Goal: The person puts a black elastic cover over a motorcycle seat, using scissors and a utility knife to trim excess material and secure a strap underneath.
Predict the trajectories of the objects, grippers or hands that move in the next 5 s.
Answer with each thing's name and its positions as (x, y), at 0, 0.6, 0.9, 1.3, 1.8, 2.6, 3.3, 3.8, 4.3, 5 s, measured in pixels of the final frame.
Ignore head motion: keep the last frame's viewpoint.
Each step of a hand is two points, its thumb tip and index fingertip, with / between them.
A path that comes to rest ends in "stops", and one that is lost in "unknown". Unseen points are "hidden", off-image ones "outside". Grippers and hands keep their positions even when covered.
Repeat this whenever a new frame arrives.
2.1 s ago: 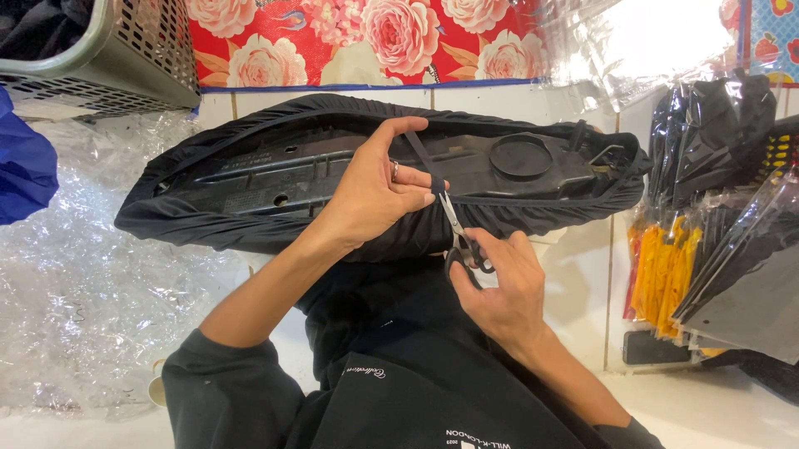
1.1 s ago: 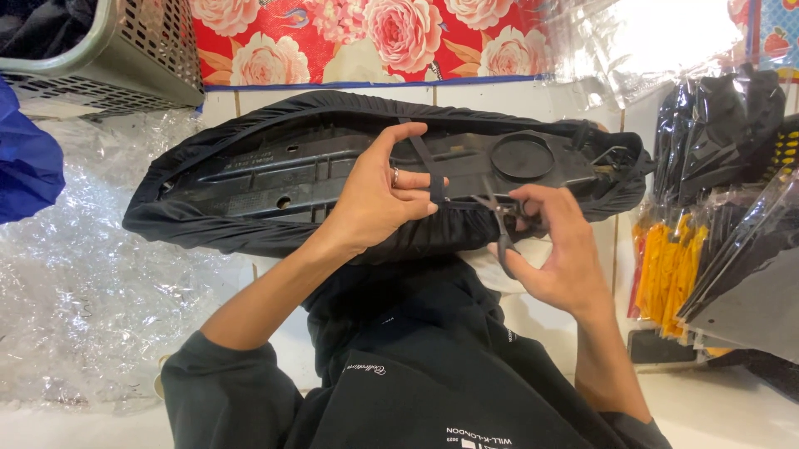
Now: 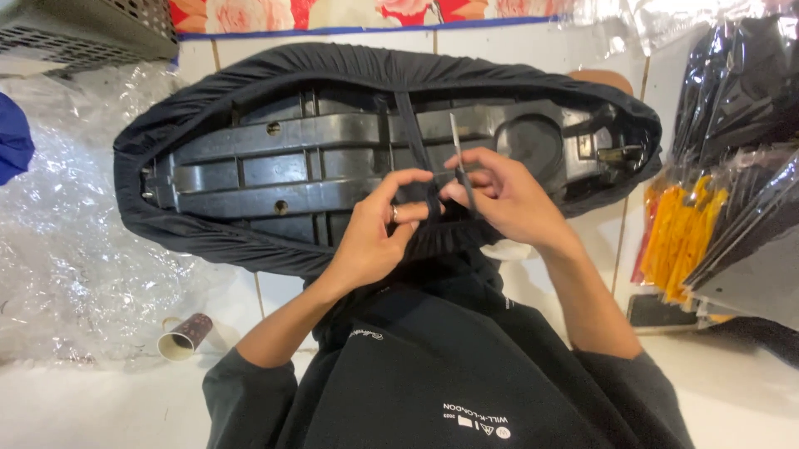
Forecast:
motorcycle seat with black elastic cover: (387, 160) (383, 150) (380, 151) (380, 153) (379, 146) (378, 145) (373, 140) (369, 144) (367, 140) (374, 140)
black-handled scissors: (462, 168) (447, 223) (453, 274) (454, 272) (477, 263) (486, 242) (464, 239) (479, 208) (518, 211) (464, 238)
left hand: (415, 222)/(434, 173) (422, 241)/(421, 212) (421, 237)/(416, 231) (418, 246)/(421, 243) (417, 244)/(420, 237) (415, 228)/(418, 225) (409, 208)/(424, 207) (436, 228)/(433, 214) (434, 187)/(422, 191) (435, 187)/(426, 190)
right hand: (447, 190)/(444, 165) (455, 236)/(445, 211) (457, 256)/(447, 267) (458, 256)/(450, 268) (448, 252)/(472, 250) (455, 237)/(482, 230) (451, 208)/(458, 217) (460, 207)/(474, 197) (524, 226)/(490, 204) (494, 224)/(443, 238)

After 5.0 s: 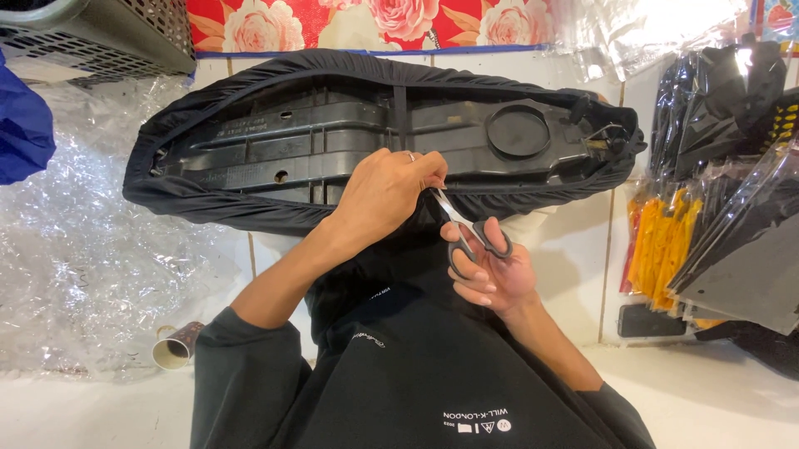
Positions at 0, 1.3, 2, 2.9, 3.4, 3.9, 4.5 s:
motorcycle seat with black elastic cover: (382, 142) (386, 132) (378, 158) (378, 167) (378, 167) (382, 160) (370, 145)
black-handled scissors: (466, 229) (463, 225) (538, 181) (533, 178) (487, 202) (453, 215) (469, 192)
left hand: (440, 179)/(432, 182) (441, 178)/(437, 185) (398, 195)/(396, 190) (107, 79)/(115, 82) (329, 172)/(330, 150) (422, 230)/(423, 207) (424, 217)/(421, 153)
right hand: (493, 218)/(446, 228) (484, 215)/(452, 217) (535, 168)/(530, 170) (536, 162)/(530, 163) (473, 204)/(481, 186) (438, 213)/(445, 202) (443, 209)/(460, 188)

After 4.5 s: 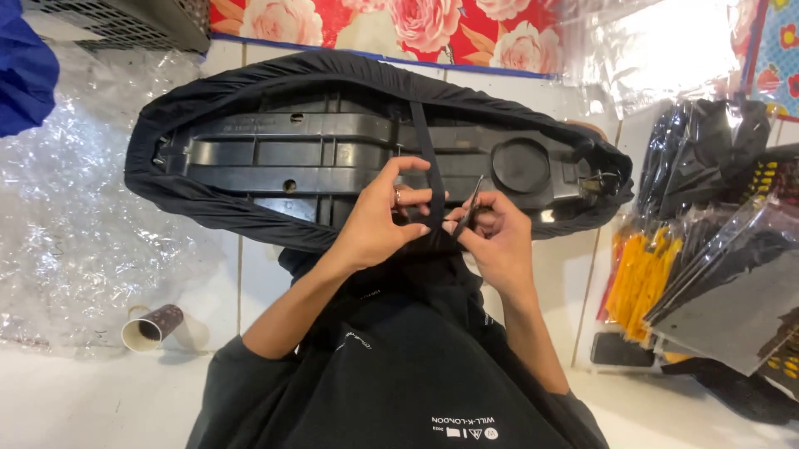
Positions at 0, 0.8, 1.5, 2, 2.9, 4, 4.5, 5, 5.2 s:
motorcycle seat with black elastic cover: (380, 155) (379, 151) (378, 152) (387, 153) (368, 147) (362, 146) (370, 146) (372, 144) (374, 159)
black-handled scissors: (469, 212) (459, 241) (451, 264) (449, 274) (486, 236) (528, 222) (462, 252) (506, 242) (502, 229)
left hand: (424, 231)/(429, 169) (422, 211)/(434, 146) (416, 238)/(439, 211) (431, 236)/(418, 242) (408, 238)/(421, 233) (405, 222)/(420, 219) (413, 211)/(425, 212) (416, 215)/(423, 217) (414, 230)/(415, 231)
right hand: (443, 225)/(461, 208) (445, 217)/(457, 228) (444, 248)/(454, 257) (445, 244)/(454, 267) (448, 231)/(467, 223) (522, 237)/(516, 210) (459, 266)/(465, 240) (481, 245)/(504, 223) (479, 237)/(501, 216)

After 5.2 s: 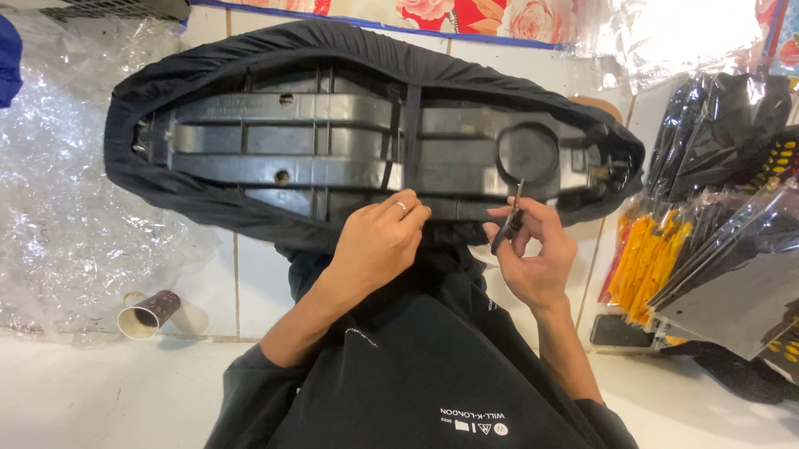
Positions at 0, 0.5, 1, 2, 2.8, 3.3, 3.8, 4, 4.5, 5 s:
motorcycle seat with black elastic cover: (375, 140) (377, 147) (376, 156) (369, 162) (394, 154) (387, 143) stops
black-handled scissors: (513, 217) (495, 195) (499, 191) (439, 94) (483, 80) (441, 114) (439, 110) (440, 110) (439, 100) (433, 95)
left hand: (419, 217)/(419, 218) (376, 92)/(414, 63) (421, 60)/(410, 86) (400, 94)/(407, 98) (378, 68)/(385, 30) (383, 61)/(382, 26) (384, 60)/(384, 25) (386, 58)/(384, 23) (384, 54)/(381, 22) (379, 55)/(381, 20)
right hand: (488, 225)/(512, 203) (478, 209)/(494, 191) (480, 210)/(495, 189) (443, 105)/(443, 79) (464, 87)/(473, 63) (435, 128)/(454, 103) (439, 123)/(453, 99) (440, 124)/(453, 99) (444, 113)/(451, 88) (447, 111)/(446, 98)

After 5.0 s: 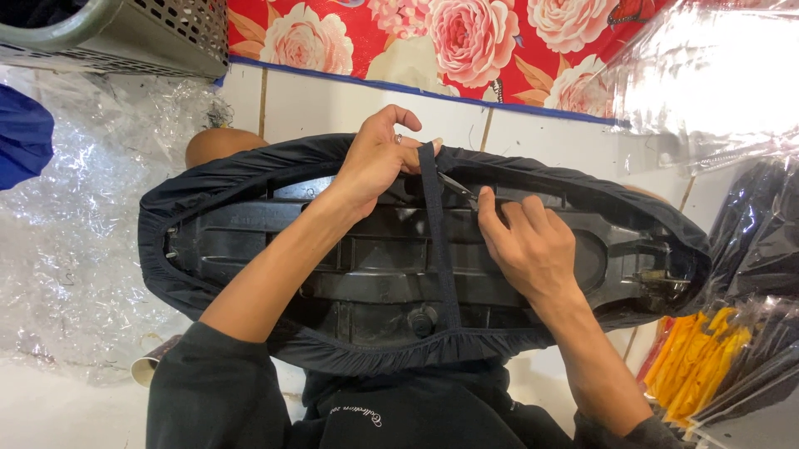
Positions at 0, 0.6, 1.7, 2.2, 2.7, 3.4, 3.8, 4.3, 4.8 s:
black-handled scissors: (472, 198) (509, 202) (483, 206) (503, 198) (483, 162) (499, 212) (489, 215) (500, 218) (512, 204)
left hand: (417, 160)/(422, 124) (418, 164)/(425, 127) (447, 167)/(435, 149) (450, 170)/(434, 155) (451, 176)/(435, 159) (445, 164)/(430, 139) (448, 166)/(426, 137) (458, 170)/(431, 140) (455, 175)/(431, 149)
right hand: (486, 215)/(486, 204) (489, 211)/(518, 188) (485, 225)/(491, 203) (483, 203)/(506, 183) (464, 179)/(478, 154) (492, 231)/(504, 200) (489, 235)/(496, 210) (509, 236)/(502, 210) (530, 217)/(512, 196)

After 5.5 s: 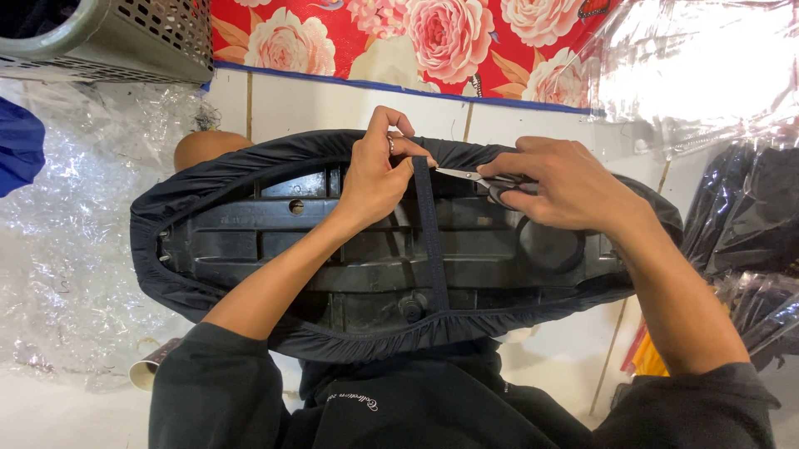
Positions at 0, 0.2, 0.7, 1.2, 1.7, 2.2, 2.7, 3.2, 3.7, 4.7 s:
black-handled scissors: (487, 182) (486, 187) (486, 190) (489, 184) (468, 185) (477, 177) (467, 191) (463, 187) (460, 190) (464, 197)
right hand: (502, 190)/(485, 176) (499, 202)/(490, 184) (496, 203)/(481, 188) (494, 205)/(491, 177) (482, 202)/(477, 184) (481, 194)/(481, 174) (473, 212)/(476, 188) (476, 207)/(475, 190) (474, 210)/(472, 195) (470, 221)/(475, 195)

